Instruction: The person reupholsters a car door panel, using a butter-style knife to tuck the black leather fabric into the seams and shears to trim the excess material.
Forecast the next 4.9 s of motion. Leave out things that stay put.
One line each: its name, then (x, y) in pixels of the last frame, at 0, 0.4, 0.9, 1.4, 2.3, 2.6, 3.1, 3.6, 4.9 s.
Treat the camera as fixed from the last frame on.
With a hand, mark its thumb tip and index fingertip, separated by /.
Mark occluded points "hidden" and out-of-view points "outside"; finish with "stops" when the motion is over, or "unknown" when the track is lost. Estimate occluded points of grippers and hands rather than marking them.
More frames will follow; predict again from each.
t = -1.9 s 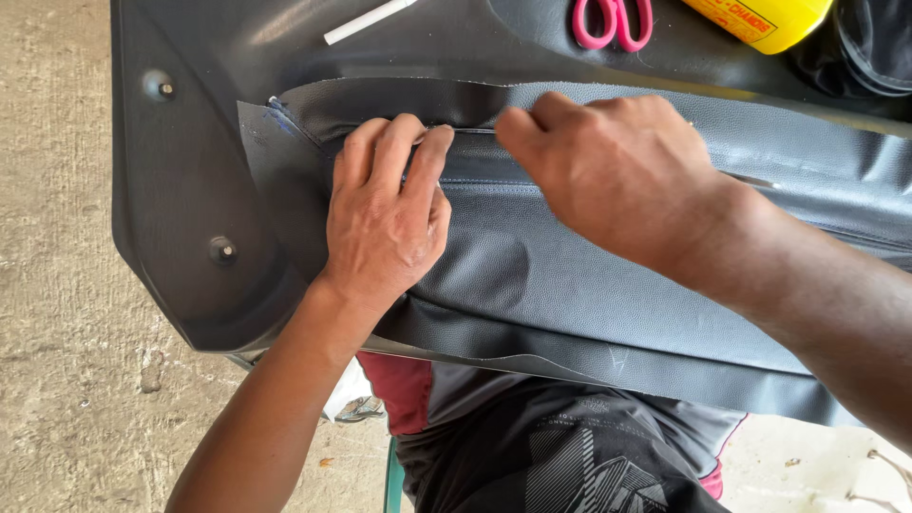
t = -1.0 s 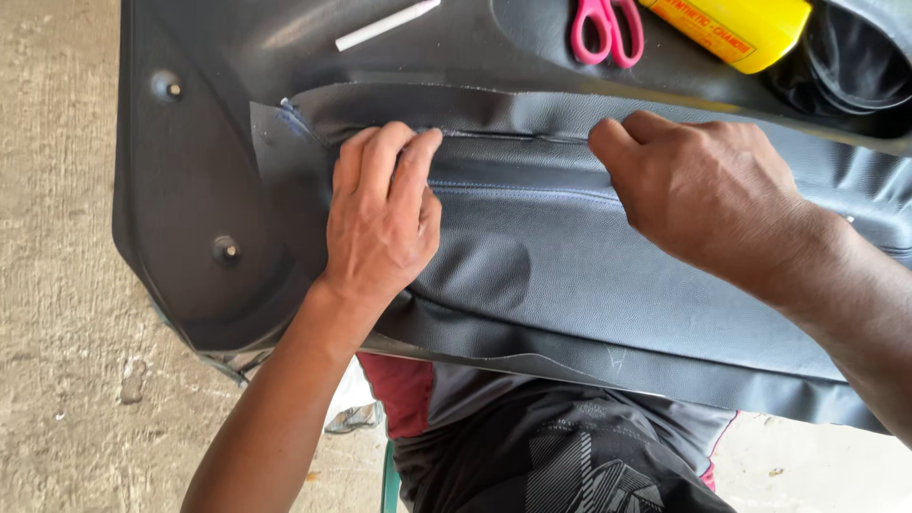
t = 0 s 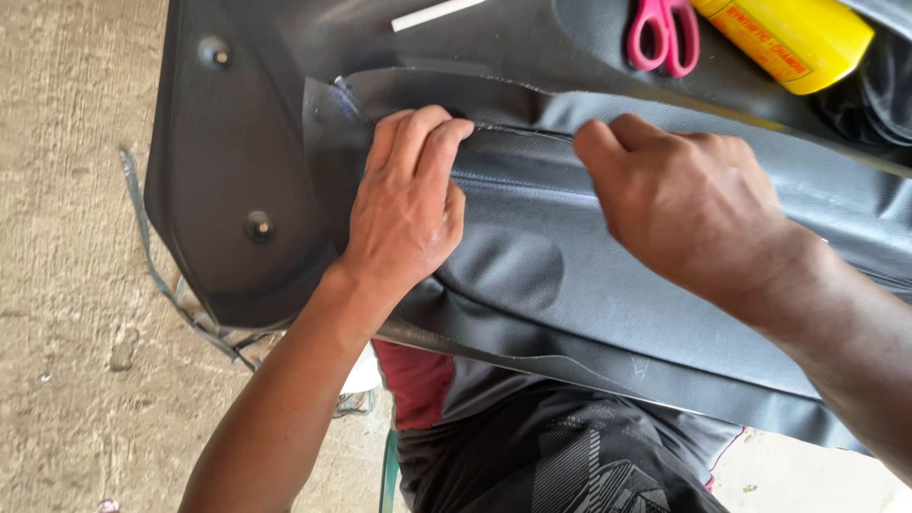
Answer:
metal butter knife: (824, 239) (756, 222) (555, 131) (751, 194) (730, 171) (522, 107) (674, 142) (494, 98) (467, 98)
left hand: (442, 179)/(468, 119) (436, 173)/(458, 120) (439, 175)/(459, 117) (433, 173)/(439, 113) (420, 151)/(410, 98) (423, 165)/(403, 106) (411, 155)/(382, 105) (414, 157)/(382, 110) (408, 155)/(372, 111)
right hand: (605, 161)/(612, 162) (557, 157)/(547, 134) (618, 159)/(609, 140) (547, 144)/(536, 126) (525, 133)/(519, 113) (591, 131)/(585, 115) (481, 123)/(476, 101) (574, 121)/(572, 108) (534, 122)/(533, 116)

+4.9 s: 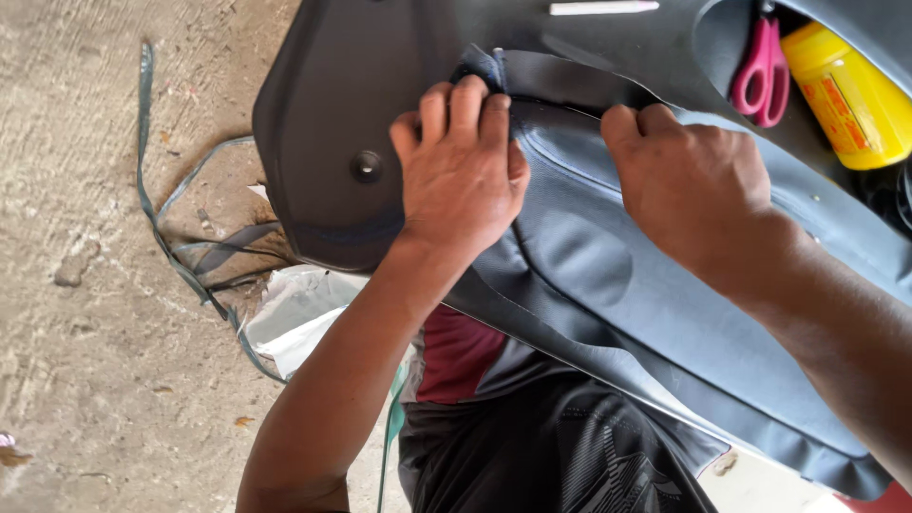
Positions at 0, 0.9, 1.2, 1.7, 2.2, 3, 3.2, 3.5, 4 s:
metal butter knife: (584, 113) (906, 451) (896, 370) (875, 367) (873, 379) outside (903, 386) outside outside
left hand: (513, 146)/(498, 98) (711, 247)/(754, 223) (696, 248)/(752, 220) (690, 250)/(750, 219) (666, 227)/(715, 207) (674, 226)/(725, 202) (722, 264)/(777, 241) (736, 265)/(791, 245) (759, 288)/(811, 270)
right hand: (638, 150)/(639, 144) (799, 344)/(815, 338) (784, 284)/(792, 271) (764, 277)/(773, 265) (771, 292)/(779, 288) (806, 303)/(806, 292) (792, 296)/(802, 291) (828, 322)/(834, 315) (843, 347)/(845, 339)

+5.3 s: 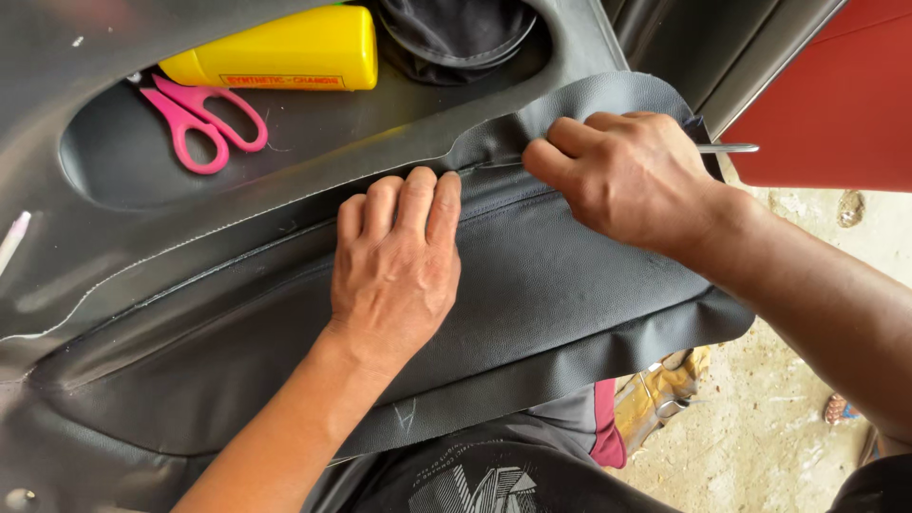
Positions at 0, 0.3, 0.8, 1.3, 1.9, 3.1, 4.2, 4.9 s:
metal butter knife: (715, 148) (724, 154) (746, 142) (750, 155) (649, 121) (771, 166) (755, 122) (786, 124)
left hand: (444, 229)/(448, 176) (458, 225)/(468, 169) (479, 224)/(487, 166) (503, 217)/(524, 161) (500, 222)/(522, 162) (529, 142)/(514, 146) (522, 138)/(508, 144) (526, 188)/(537, 152)
right hand: (563, 170)/(549, 164) (577, 164)/(565, 158) (591, 161)/(583, 154) (601, 172)/(594, 153) (674, 143)/(679, 139) (607, 177)/(602, 165) (607, 159)/(600, 150) (618, 145)/(616, 134)

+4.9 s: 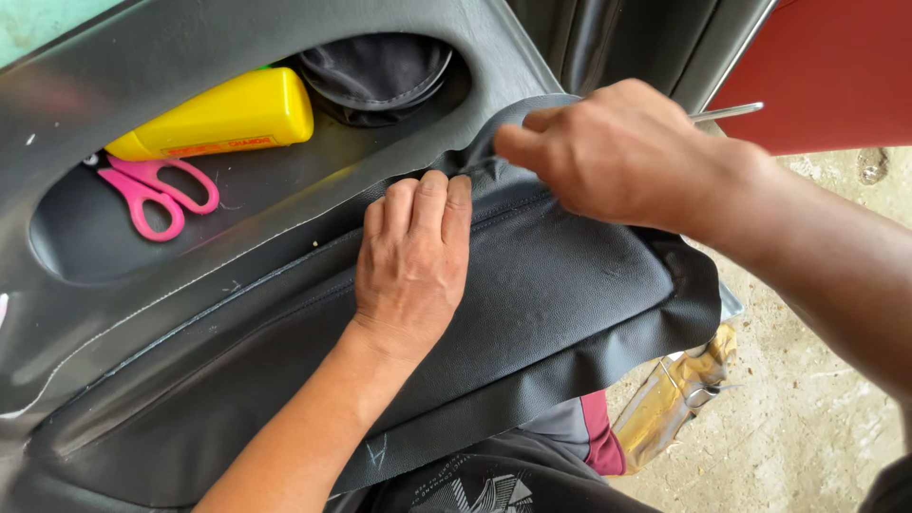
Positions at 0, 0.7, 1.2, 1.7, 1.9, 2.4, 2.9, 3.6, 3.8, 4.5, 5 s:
metal butter knife: (712, 114) (726, 151) (715, 119) (751, 144) (731, 164) (734, 152) (738, 163) (748, 174) (747, 178) (767, 223) (787, 241)
left hand: (453, 215)/(457, 177) (459, 228)/(464, 188) (480, 223)/(488, 179) (475, 223)/(481, 180) (472, 221)/(481, 182) (479, 227)/(485, 187) (498, 220)/(506, 177) (499, 215)/(509, 172) (501, 217)/(513, 173) (523, 210)/(533, 172) (524, 211)/(538, 177)
right hand: (543, 156)/(539, 145) (565, 180)/(574, 175) (544, 162)/(540, 153) (555, 172)/(575, 163) (563, 183)/(566, 174) (550, 181)/(537, 163) (569, 173)/(558, 158) (583, 179)/(574, 167) (588, 180)/(578, 168) (602, 197)/(597, 183) (606, 206)/(607, 191)

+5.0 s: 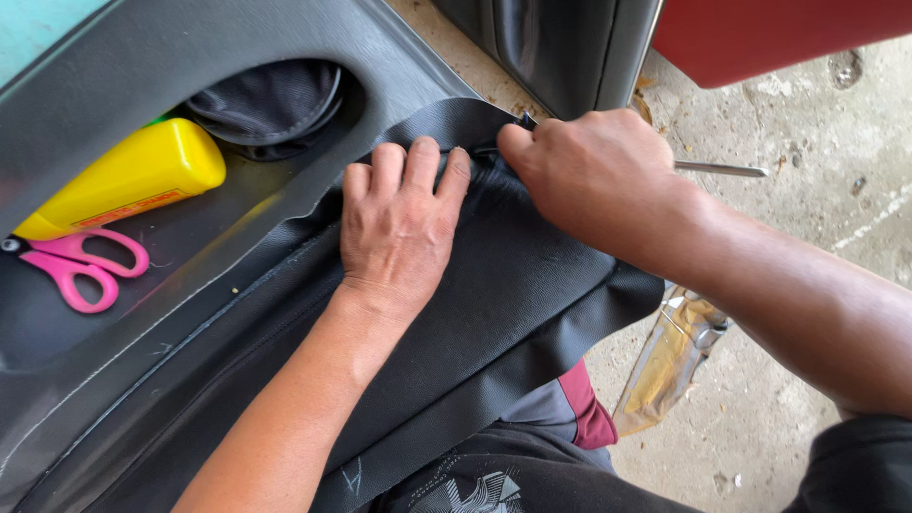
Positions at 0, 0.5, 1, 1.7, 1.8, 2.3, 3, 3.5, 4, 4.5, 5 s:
metal butter knife: (701, 167) (725, 179) (704, 215) (718, 281) (539, 165) (716, 271) (750, 292) (706, 263) (641, 314) (756, 266) (780, 288)
left hand: (446, 186)/(453, 150) (455, 182)/(468, 149) (452, 186)/(472, 153) (456, 188)/(483, 155) (454, 187)/(482, 152) (453, 181)/(480, 150) (475, 196)/(490, 152) (388, 360)/(372, 288) (486, 297)/(466, 235) (455, 230)/(512, 131) (490, 220)/(501, 128)
right hand: (527, 165)/(527, 151) (550, 162)/(548, 145) (545, 185)/(547, 172) (564, 196)/(563, 187) (582, 187)/(583, 182) (558, 192)/(562, 181) (577, 189)/(576, 176) (710, 285)/(729, 293) (628, 332)/(649, 335) (699, 266)/(731, 272) (722, 283)/(744, 290)

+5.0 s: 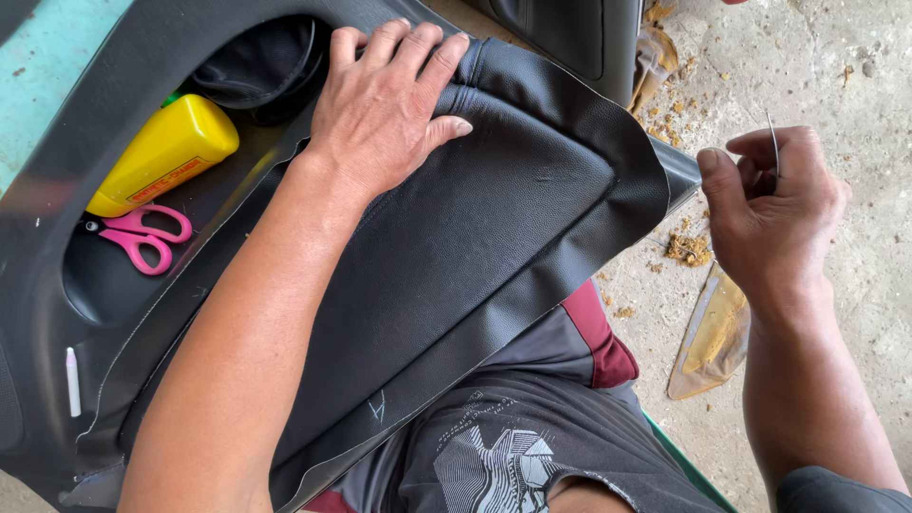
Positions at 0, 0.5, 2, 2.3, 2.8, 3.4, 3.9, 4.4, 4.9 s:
metal butter knife: (775, 147) (801, 146) (738, 179) (752, 185) (592, 235) (317, 299) (330, 291) (338, 294) (348, 298)
left hand: (468, 135)/(459, 34) (445, 142)/(450, 25) (476, 139)/outside (446, 120)/outside (400, 294)/(379, 227) (294, 318)/(293, 316) (290, 331)/(295, 321) (293, 332)/(298, 323) (297, 336)/(302, 328)
right hand: (713, 155)/(739, 159) (738, 162)/(761, 164) (687, 193)/(717, 191) (704, 188)/(727, 194) (585, 241)/(587, 226) (338, 301)/(318, 275) (409, 152)/(393, 103) (412, 177)/(386, 129) (456, 167)/(444, 124)

